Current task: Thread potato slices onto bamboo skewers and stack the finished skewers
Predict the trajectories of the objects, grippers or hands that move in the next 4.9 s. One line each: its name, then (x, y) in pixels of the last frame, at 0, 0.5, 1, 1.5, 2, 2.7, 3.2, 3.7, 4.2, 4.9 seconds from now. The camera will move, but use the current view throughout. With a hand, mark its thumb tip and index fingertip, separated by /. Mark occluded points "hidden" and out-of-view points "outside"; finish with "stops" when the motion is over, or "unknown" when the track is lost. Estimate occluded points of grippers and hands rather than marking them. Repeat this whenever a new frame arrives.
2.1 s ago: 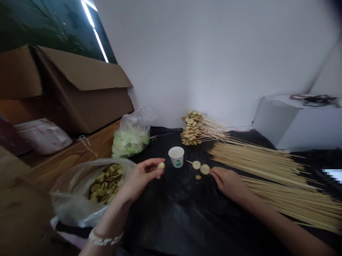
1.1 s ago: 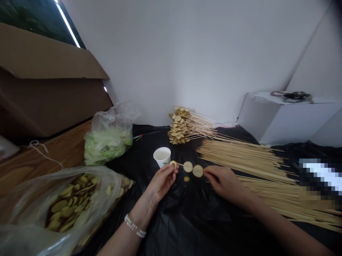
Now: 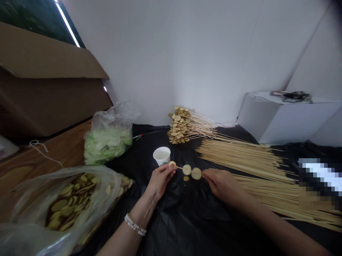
bamboo skewer with potato slices: (196, 174) (196, 176) (193, 174) (192, 174) (189, 169) (218, 140) (184, 137) (180, 139) (177, 141) (183, 145)
round potato slice: (172, 165) (173, 166) (174, 166) (175, 166) (172, 164) (203, 132) (171, 133) (168, 137) (166, 141) (170, 147)
left hand: (176, 165)/(174, 165) (177, 166)/(176, 167) (177, 166)/(176, 166) (179, 166)/(179, 170) (179, 167)/(178, 166) (184, 175)/(186, 174) stops
right hand: (205, 176)/(203, 182) (203, 177)/(204, 186) (200, 177)/(199, 183) (199, 177)/(198, 183) (203, 173)/(200, 175) (230, 146)/(228, 148) (196, 140)/(193, 142) unknown

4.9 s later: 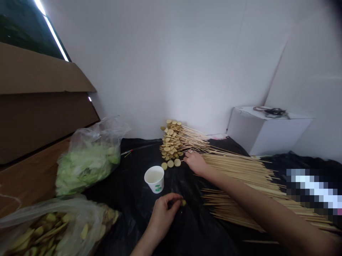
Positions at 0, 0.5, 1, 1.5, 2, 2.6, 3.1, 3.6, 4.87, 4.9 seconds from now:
round potato slice: (164, 166) (163, 164) (162, 158) stops
bunch of bare bamboo skewers: (238, 169) (238, 169) (238, 169) (228, 169) (229, 170) (233, 172) (235, 173) (233, 167) (233, 175) (232, 176)
right hand: (187, 161)/(186, 162) (187, 161)/(188, 163) (201, 158)/(200, 158) (221, 154)/(222, 150) (229, 160)/(232, 158) (227, 178)/(224, 158) (229, 177)/(224, 165) (225, 167)/(225, 163) (231, 182)/(222, 174) (233, 183)/(223, 175)

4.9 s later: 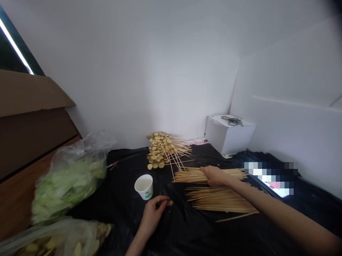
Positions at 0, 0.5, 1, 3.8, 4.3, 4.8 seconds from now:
bamboo skewer with potato slices: (161, 165) (161, 165) (161, 165) (160, 165) (153, 129) (160, 130)
round potato slice: (150, 166) (150, 166) (150, 166) (148, 169) (142, 130) (150, 131)
right hand: (209, 181)/(202, 175) (199, 182)/(197, 168) (170, 164)/(178, 155) (172, 165)/(169, 166) (164, 132)/(162, 131) (174, 137)/(172, 135)

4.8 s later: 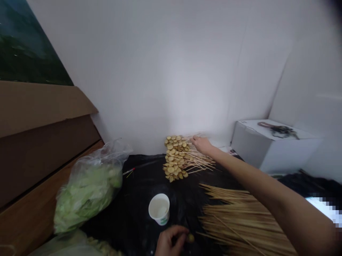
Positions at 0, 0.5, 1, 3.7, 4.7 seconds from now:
bunch of bare bamboo skewers: (240, 204) (257, 220) (267, 228) (266, 225) (272, 234)
right hand: (195, 146)/(193, 144) (269, 246)/(255, 218) outside/(263, 245) (230, 205)/(232, 204) outside

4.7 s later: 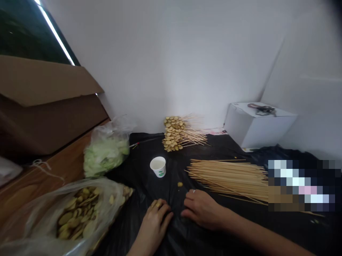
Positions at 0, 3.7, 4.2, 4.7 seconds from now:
right hand: (181, 215)/(187, 209) (173, 193)/(172, 187) stops

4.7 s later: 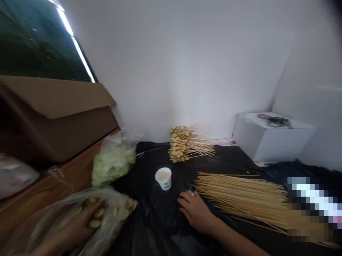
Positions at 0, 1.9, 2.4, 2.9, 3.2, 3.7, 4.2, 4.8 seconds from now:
handful of potato slices: hidden (104, 206) (94, 202) (129, 181) (158, 158) (162, 164) (165, 173) (166, 175)
oval potato slice: hidden hidden hidden (116, 204) (145, 239) stops

